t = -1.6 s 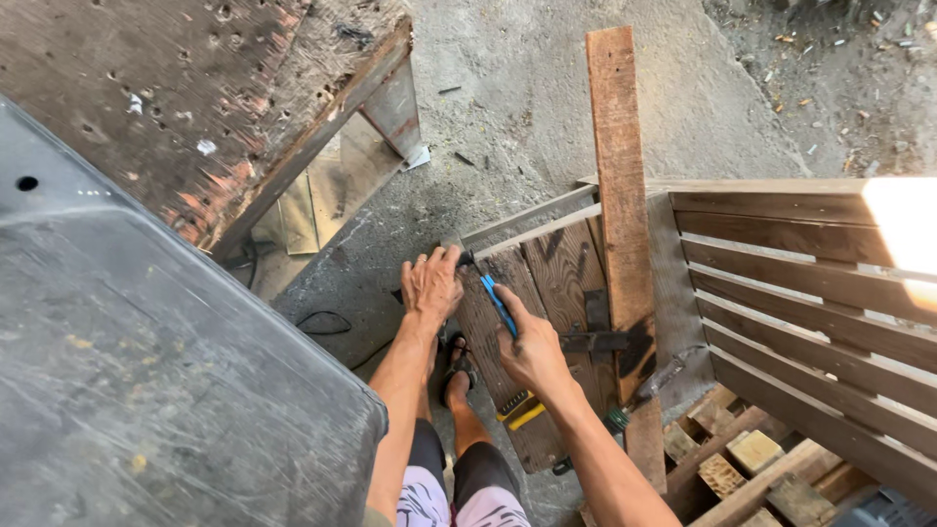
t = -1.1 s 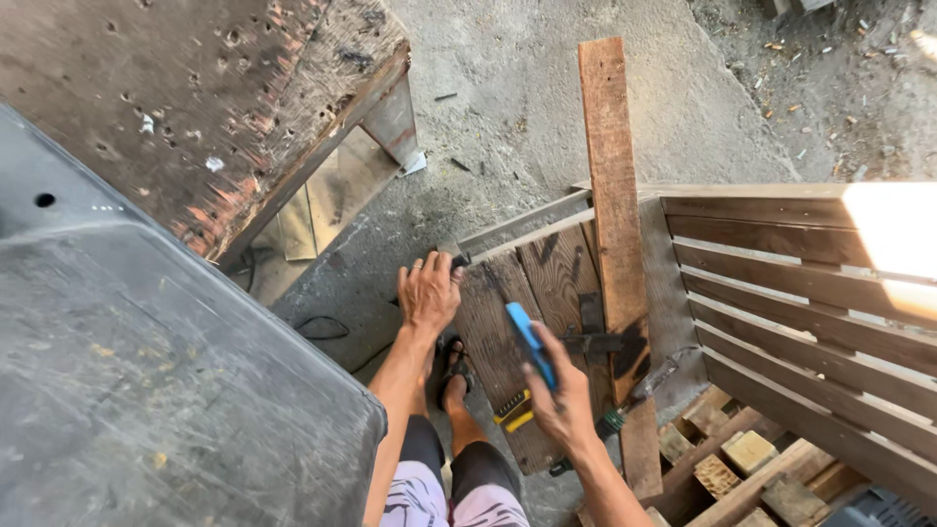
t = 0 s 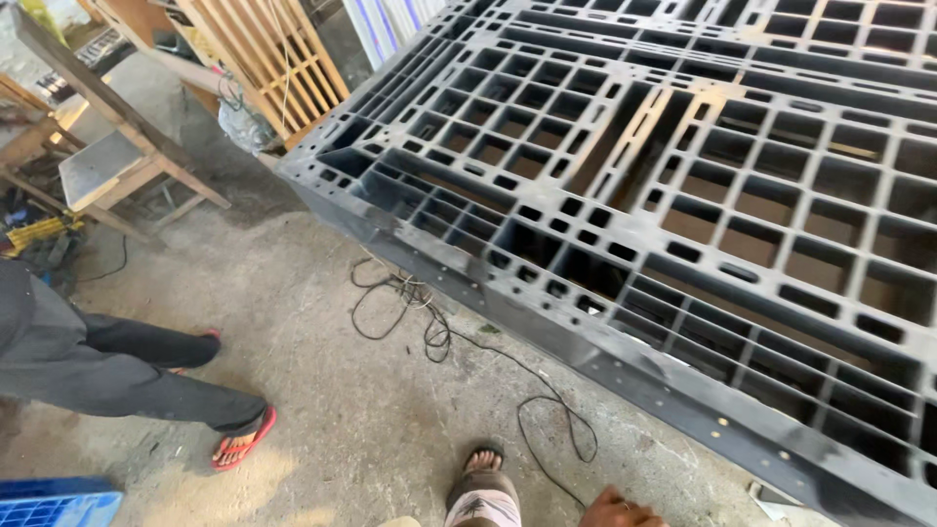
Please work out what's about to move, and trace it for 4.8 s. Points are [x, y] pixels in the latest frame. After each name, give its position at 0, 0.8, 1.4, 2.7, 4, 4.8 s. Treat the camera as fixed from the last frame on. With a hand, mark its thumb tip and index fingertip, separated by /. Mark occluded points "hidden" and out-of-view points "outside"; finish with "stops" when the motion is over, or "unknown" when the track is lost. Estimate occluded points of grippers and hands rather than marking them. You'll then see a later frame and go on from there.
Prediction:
thin black plastic strip: hidden [416, 443] [361, 317] [377, 237] stops
left hand: outside/[650, 526] [437, 435]/[450, 429] [330, 306]/[332, 294] [348, 232]/[352, 222] [349, 239]/[350, 232] [344, 234]/[357, 220]
right hand: [600, 493]/[599, 482] [410, 457]/[416, 429] [399, 346]/[398, 329] [407, 256]/[407, 245] [402, 255]/[404, 244] [400, 252]/[402, 241]

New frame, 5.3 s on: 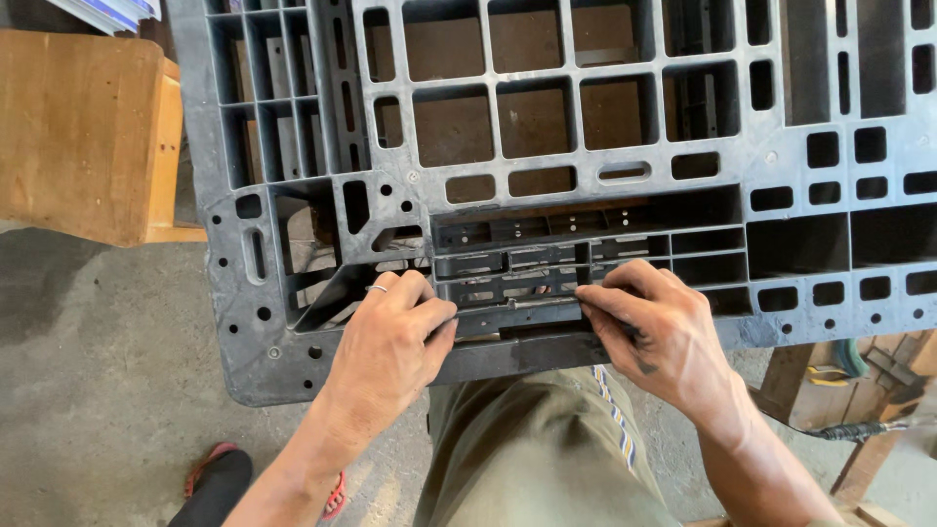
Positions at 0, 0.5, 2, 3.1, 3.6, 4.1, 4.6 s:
thin black plastic strip: [515, 309] [512, 301] [515, 300] hidden hidden [788, 436] [785, 431]
wide black rectangular plastic piece: hidden hidden hidden [896, 395] [896, 395] [896, 395] [916, 328]
left hand: [451, 328]/[449, 315] [451, 321]/[446, 317] [458, 323]/[456, 309] [699, 450]/[714, 469] [627, 379]/[605, 391] [877, 351]/[879, 334] [883, 344]/[867, 327]
right hand: [586, 307]/[580, 289] [583, 304]/[576, 285] [584, 304]/[580, 279] [716, 459]/[734, 424] outside [796, 430]/[784, 427] [788, 422]/[778, 419]

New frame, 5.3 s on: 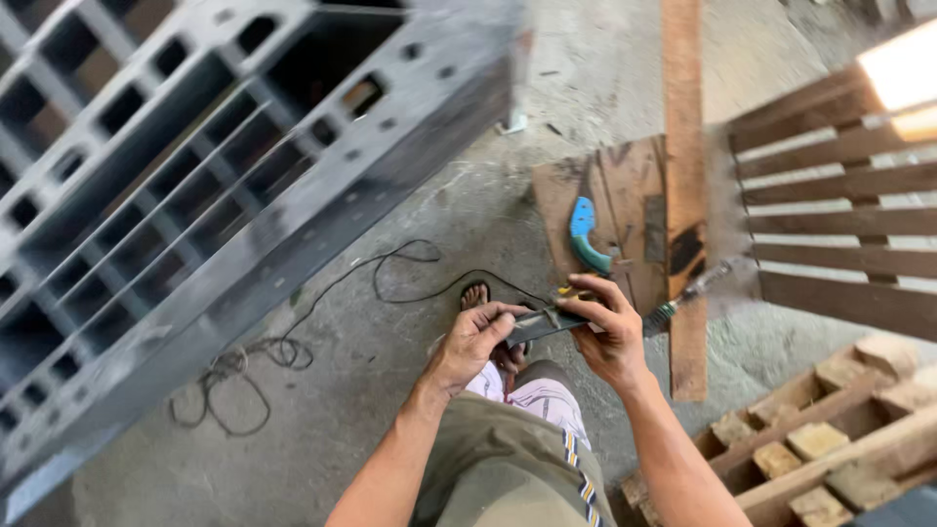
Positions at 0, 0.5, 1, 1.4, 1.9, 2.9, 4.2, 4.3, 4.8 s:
thin black plastic strip: hidden hidden [281, 448] hidden hidden hidden [299, 405] [307, 406] [345, 426]
wide black rectangular plastic piece: [542, 324] [441, 432] [336, 466] [242, 480] outside outside outside outside outside
left hand: [508, 317]/[528, 314] [420, 432]/[416, 407] [291, 435]/[295, 429] [295, 455]/[307, 410] [237, 494]/[259, 475] outside outside outside outside
right hand: [566, 320]/[561, 300] [468, 434]/[468, 415] [373, 466]/[378, 469] [314, 497]/[294, 464] [303, 485]/[292, 463] [300, 408]/[302, 394] [293, 417]/[292, 405] [302, 418]/[302, 406] [339, 439]/[340, 423]

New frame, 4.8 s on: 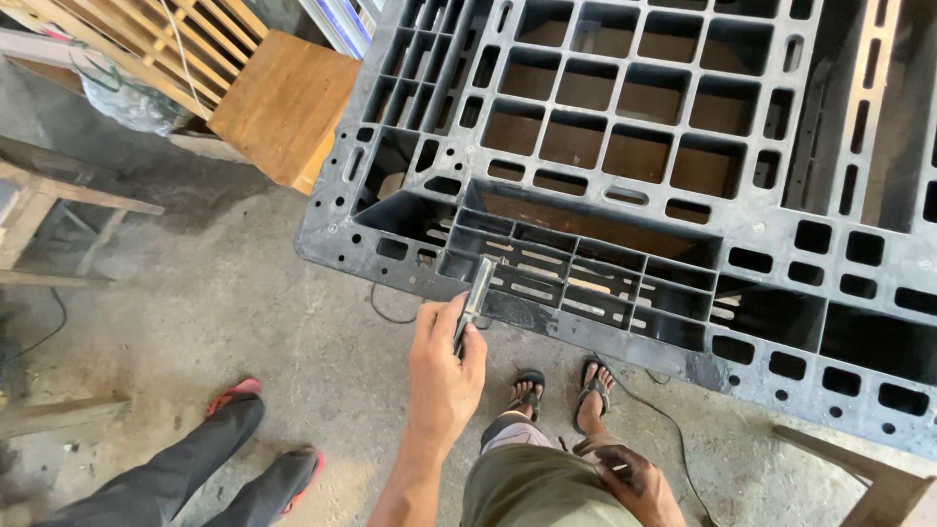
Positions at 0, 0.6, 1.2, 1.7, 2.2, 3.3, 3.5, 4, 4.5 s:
thin black plastic strip: [612, 465] [622, 449] [620, 437] [608, 424] [598, 419] [599, 430] [599, 431] [602, 422] [626, 453]
wide black rectangular plastic piece: [473, 303] [469, 302] [472, 305] [475, 280] [493, 261] [492, 257] [494, 255] [497, 260] [635, 359]
left hand: [469, 328]/[466, 297] [466, 324]/[465, 295] [468, 329]/[468, 293] [472, 309]/[471, 273] [487, 289]/[485, 255] [487, 284]/[485, 251] [487, 281]/[485, 249] [496, 281]/[493, 248] [630, 389]/[639, 353]
right hand: [599, 469]/[601, 454] [610, 448]/[608, 439] [610, 433]/[609, 422] [610, 428]/[607, 416] [609, 427]/[606, 420] [605, 432]/[616, 423] [601, 434]/[613, 428] [610, 432]/[607, 421] [642, 448]/[632, 433]

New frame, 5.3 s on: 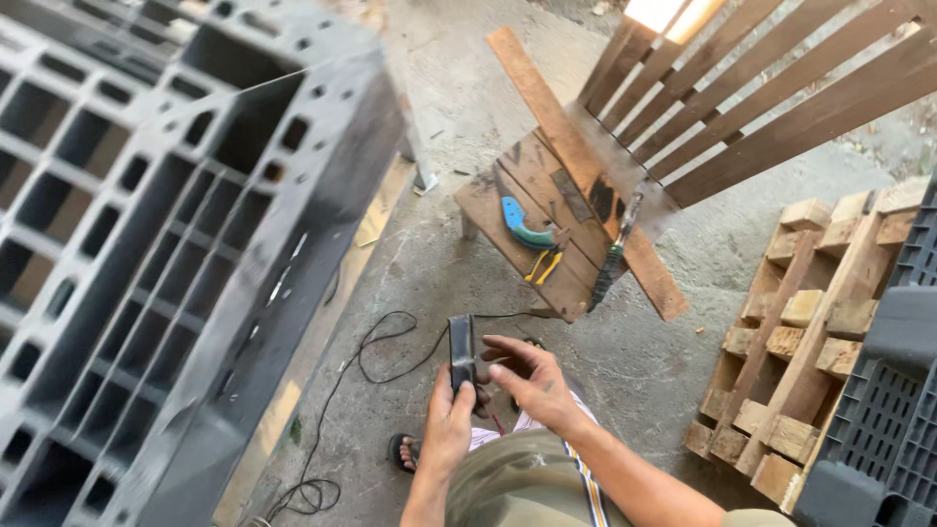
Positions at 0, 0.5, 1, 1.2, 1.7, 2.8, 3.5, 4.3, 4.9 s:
small hand saw with blue and green handle: [512, 214] [512, 214] [523, 199] [531, 202] [491, 201] [463, 186] [457, 191] [510, 178] [510, 201]
thin black plastic strip: [481, 312] [546, 202] stops
wide black rectangular plastic piece: [463, 354] [482, 216] [476, 202] [473, 200] [466, 204] [456, 204] [451, 205] [468, 214] [477, 215]
left hand: [469, 380]/[476, 367] [489, 228]/[492, 232] [481, 216]/[481, 216] [482, 216]/[473, 208] [476, 214]/[465, 213] [483, 223]/[454, 208] [478, 219]/[456, 212] [482, 225]/[480, 222] [480, 216]/[480, 228]
right hand: [494, 372]/[486, 344] [559, 266]/[558, 264] [531, 213]/[537, 181] [536, 214]/[542, 188] [487, 199]/[493, 181] [460, 179]/[465, 160] [452, 181]/[455, 162] [502, 181]/[510, 171] [501, 198]/[511, 186]

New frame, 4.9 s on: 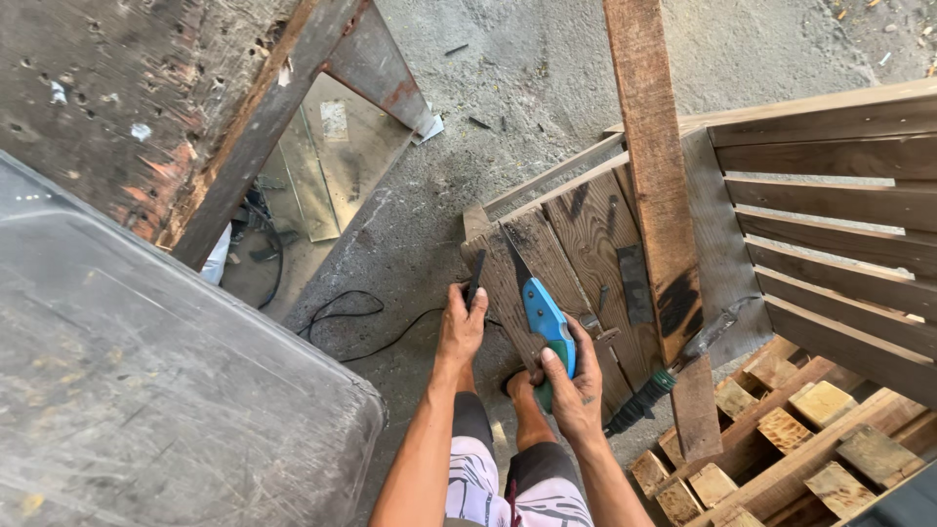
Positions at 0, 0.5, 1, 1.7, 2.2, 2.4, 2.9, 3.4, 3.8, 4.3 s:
small hand saw with blue and green handle: [542, 310] [543, 315] [497, 305] [481, 290] [471, 269] [479, 264] [489, 271] [498, 265] [486, 262] [471, 255]
wide black rectangular plastic piece: [476, 278] [465, 274] [467, 269] [446, 263] [430, 248] [432, 243] [458, 260] [470, 257] [470, 254] [450, 253]
left hand: [483, 292]/[473, 292] [478, 287]/[453, 275] [495, 323]/[460, 279] [479, 293]/[448, 267] [470, 302]/[478, 289] [447, 301]/[473, 296] [487, 291]/[466, 274] [488, 279]/[470, 284] [488, 276]/[483, 275] [490, 274]/[484, 291]
right hand: [545, 354]/[560, 320] [546, 356]/[559, 322] [501, 352]/[516, 308] [480, 330]/[487, 284] [466, 319]/[478, 269] [477, 319]/[483, 272] [498, 304]/[503, 261] [492, 297]/[502, 258] [486, 308]/[502, 259] [472, 306]/[475, 254]

